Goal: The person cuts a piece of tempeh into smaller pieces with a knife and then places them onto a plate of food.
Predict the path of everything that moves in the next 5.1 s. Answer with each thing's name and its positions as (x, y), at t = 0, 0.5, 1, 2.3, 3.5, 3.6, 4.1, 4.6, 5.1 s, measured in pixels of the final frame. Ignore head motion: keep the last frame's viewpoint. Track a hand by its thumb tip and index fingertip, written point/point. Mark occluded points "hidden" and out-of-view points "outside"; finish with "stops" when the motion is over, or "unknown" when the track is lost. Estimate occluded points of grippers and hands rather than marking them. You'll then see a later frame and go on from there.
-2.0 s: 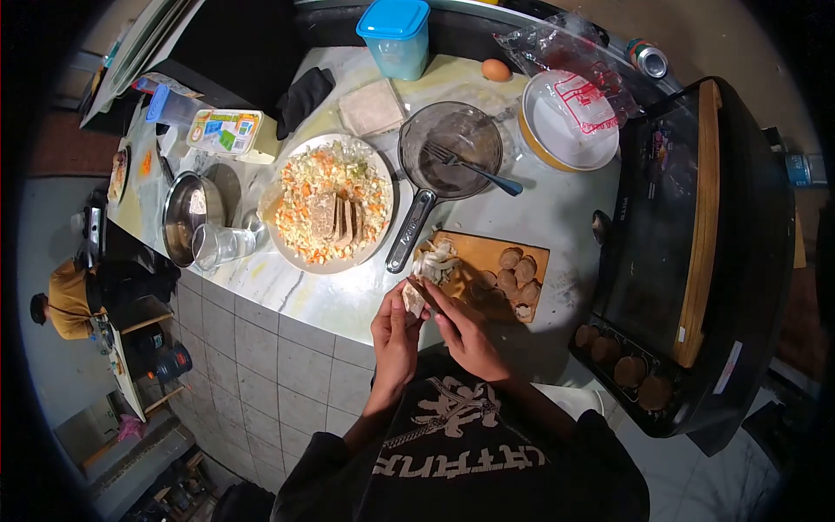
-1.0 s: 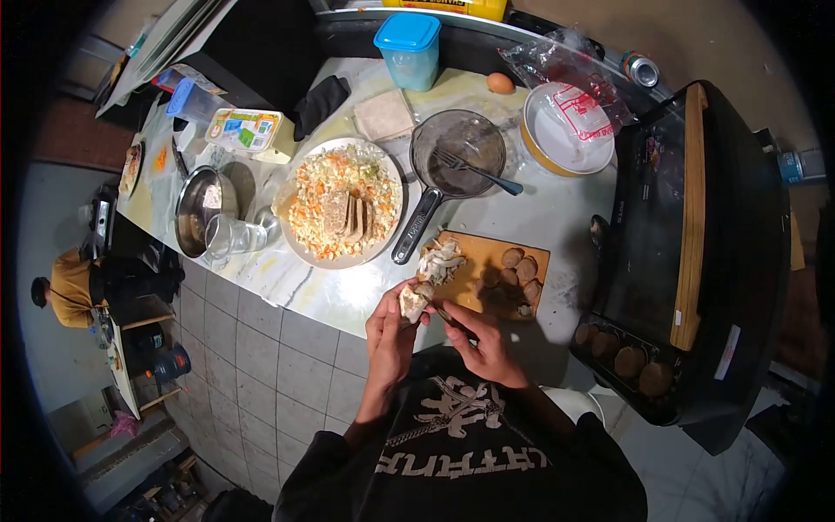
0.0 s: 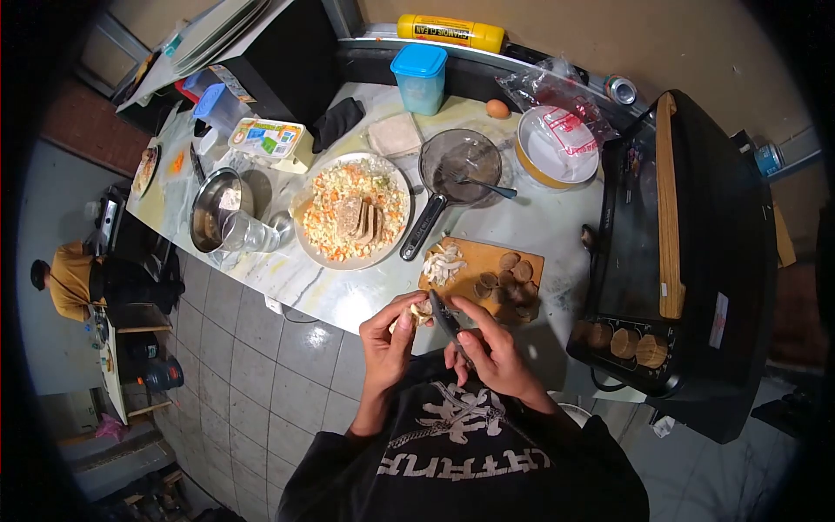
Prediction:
pale piece of tempeh: (419, 312) (425, 316) (427, 318) (444, 314) (443, 318) (443, 321) (441, 319) (421, 307) (414, 304)
large kitchen knife with black handle: (449, 325) (450, 323) (449, 325) (450, 295) (454, 298) (454, 302) (449, 293) (450, 283) (457, 275)
left hand: (405, 314)/(420, 298) (417, 319)/(425, 299) (416, 319)/(429, 301) (437, 321)/(442, 299) (436, 319)/(446, 303) (434, 320)/(447, 305) (437, 321)/(447, 310) (405, 305)/(423, 294) (393, 296)/(415, 282)
right hand: (462, 335)/(448, 298) (460, 333)/(444, 297) (457, 333)/(443, 296) (456, 317)/(451, 275) (448, 320)/(451, 273) (450, 321)/(451, 275) (452, 318)/(448, 270) (451, 309)/(446, 261) (437, 287)/(437, 276)

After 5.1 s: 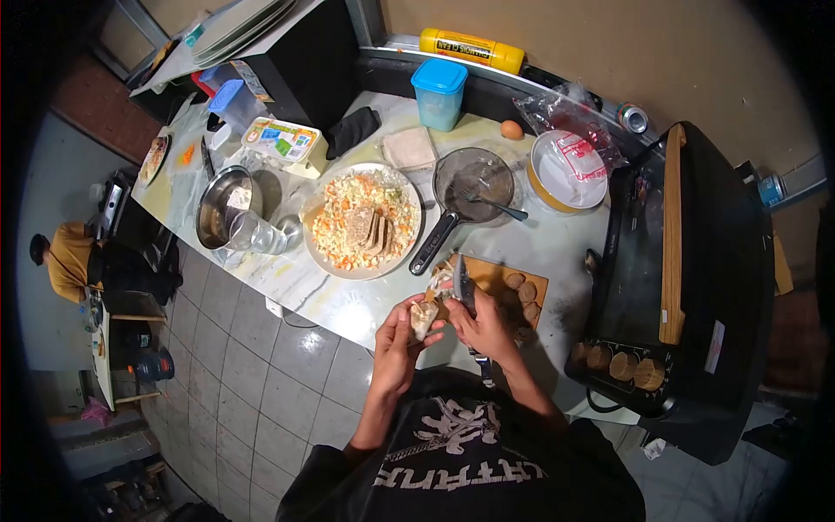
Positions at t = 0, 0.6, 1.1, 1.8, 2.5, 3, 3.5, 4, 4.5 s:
pale piece of tempeh: (423, 318) (425, 309) (430, 314) (435, 323) (432, 330) (422, 329) (412, 317) (411, 311) (414, 299)
large kitchen knife with black handle: (466, 292) (456, 303) (455, 302) (461, 300) (472, 294) (473, 283) (470, 274) (465, 276) (458, 281)
left hand: (403, 309)/(424, 297) (427, 314)/(433, 300) (432, 317)/(437, 308) (423, 313)/(440, 311) (415, 313)/(438, 320) (409, 313)/(431, 318) (399, 308)/(417, 302) (396, 302)/(414, 293) (435, 300)/(429, 287)
right hand: (446, 303)/(446, 292) (437, 312)/(443, 310) (439, 313)/(446, 318) (442, 324)/(450, 325) (449, 314)/(454, 316) (448, 298)/(452, 299) (449, 287)/(454, 289) (447, 287)/(452, 292) (441, 297)/(447, 298)

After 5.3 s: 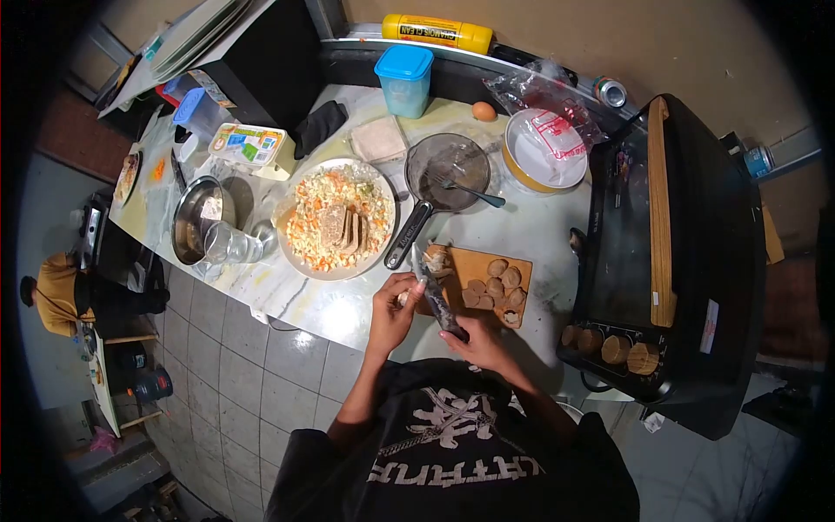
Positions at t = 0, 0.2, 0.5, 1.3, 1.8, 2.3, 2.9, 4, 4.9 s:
pale piece of tempeh: (402, 298) (399, 299) (402, 302) (411, 310) (411, 306) (409, 308) (415, 309) (429, 309) (421, 313)
large kitchen knife with black handle: (434, 295) (443, 293) (469, 284) (483, 283) (471, 290) (467, 291) (467, 289) (459, 299) (444, 255)
left hand: (425, 289)/(424, 286) (418, 288)/(421, 288) (425, 289)/(425, 281) (420, 324)/(412, 291) (419, 319)/(410, 296) (400, 311)/(403, 286) (419, 318)/(408, 304) (425, 317)/(427, 302) (419, 322)/(420, 305)
right hand: (441, 334)/(452, 334) (454, 333)/(458, 342) (468, 323)/(469, 334) (477, 329)/(486, 330) (474, 338)/(482, 338) (464, 341)/(474, 336) (469, 338)/(476, 336) (472, 344)/(476, 330) (449, 301)/(452, 297)

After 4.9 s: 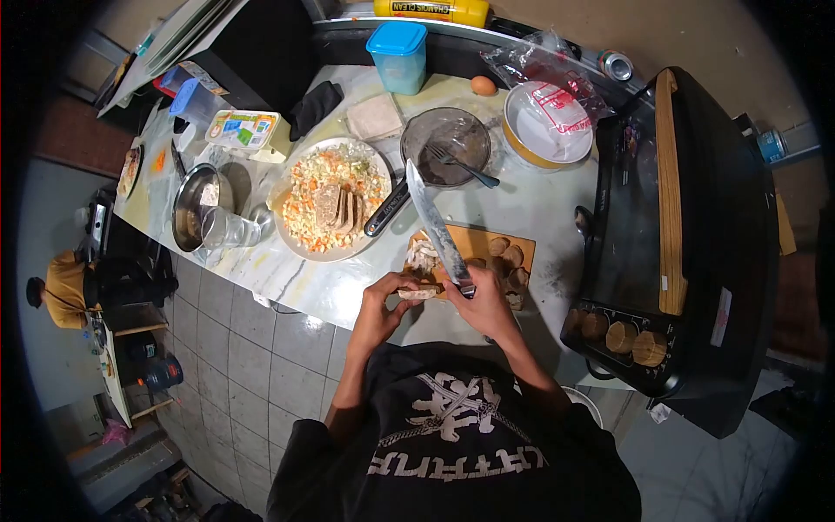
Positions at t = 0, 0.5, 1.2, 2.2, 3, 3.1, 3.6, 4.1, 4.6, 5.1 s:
pale piece of tempeh: (416, 294) (413, 293) (438, 293) (417, 288) (426, 291) (427, 292) (423, 291) (433, 289) (402, 284) (413, 292)
large kitchen knife with black handle: (438, 232) (440, 239) (454, 242) (441, 269) (438, 286) (439, 289) (431, 285) (445, 279) (449, 272) (439, 287)
left hand: (415, 303)/(415, 285) (412, 302)/(413, 290) (431, 303)/(422, 278) (422, 287)/(411, 278) (420, 288)/(413, 276) (419, 289)/(415, 276) (421, 292)/(415, 280) (429, 301)/(417, 281) (405, 307)/(394, 287) (426, 308)/(413, 291)
right hand: (444, 282)/(448, 277) (440, 285)/(445, 279) (445, 285)/(442, 286) (460, 308)/(466, 303) (471, 328)/(472, 321) (471, 327)/(471, 318) (465, 321)/(464, 310) (468, 318)/(471, 311) (472, 317)/(475, 313) (471, 326)/(472, 321)

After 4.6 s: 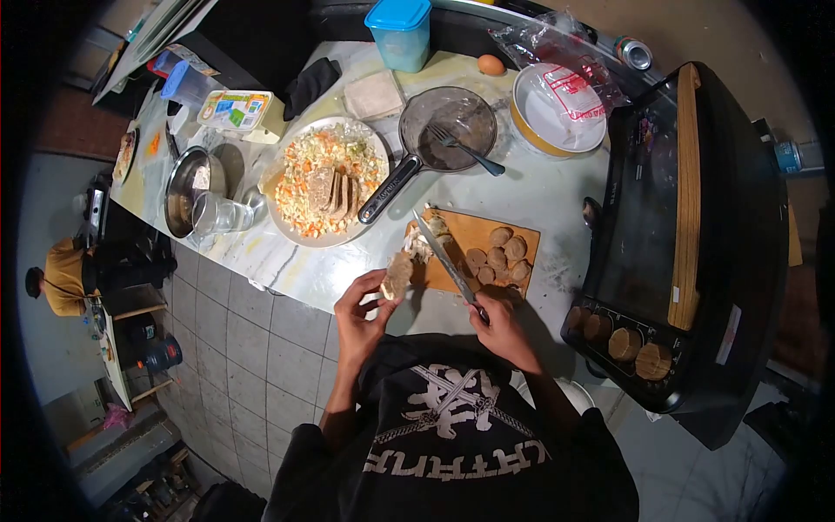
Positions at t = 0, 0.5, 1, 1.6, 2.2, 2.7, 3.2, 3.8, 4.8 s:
pale piece of tempeh: (397, 275) (409, 283) (412, 274) (409, 268) (407, 270) (404, 272) (372, 273) (393, 277) (418, 278)
large kitchen knife with black handle: (447, 262) (437, 278) (430, 279) (433, 280) (425, 275) (438, 273) (429, 276) (435, 273) (430, 279)
left hand: (400, 299)/(388, 278) (422, 300)/(409, 281) (417, 285)/(407, 270) (422, 285)/(402, 261) (417, 285)/(397, 257) (405, 280)/(391, 257) (367, 280)/(365, 259) (381, 280)/(390, 262) (422, 285)/(411, 267)

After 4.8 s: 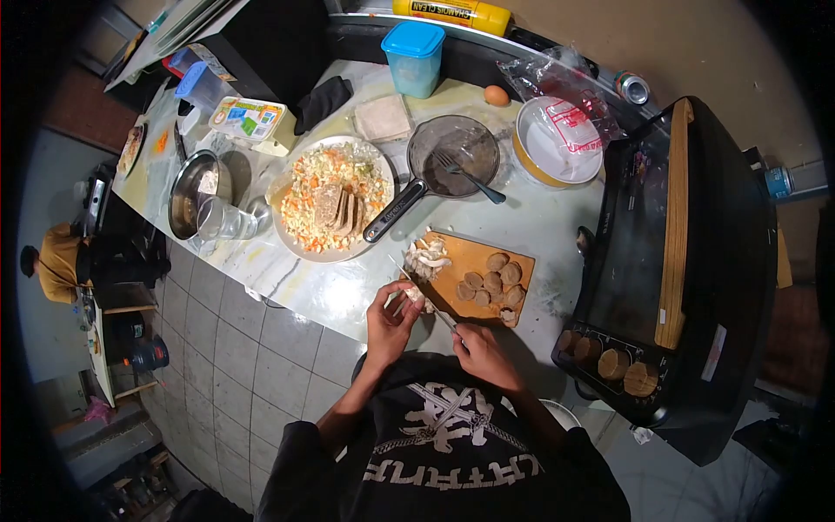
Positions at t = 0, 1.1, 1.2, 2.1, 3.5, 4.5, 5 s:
large kitchen knife with black handle: (428, 299) (422, 290) (422, 291) (428, 297) (412, 290) stops
right hand: (455, 340)/(459, 337) (454, 332)/(458, 328) (454, 333)/(457, 328) (448, 332)/(456, 327) (452, 336)/(453, 324) (442, 330)/(455, 327) (438, 327)/(454, 326)

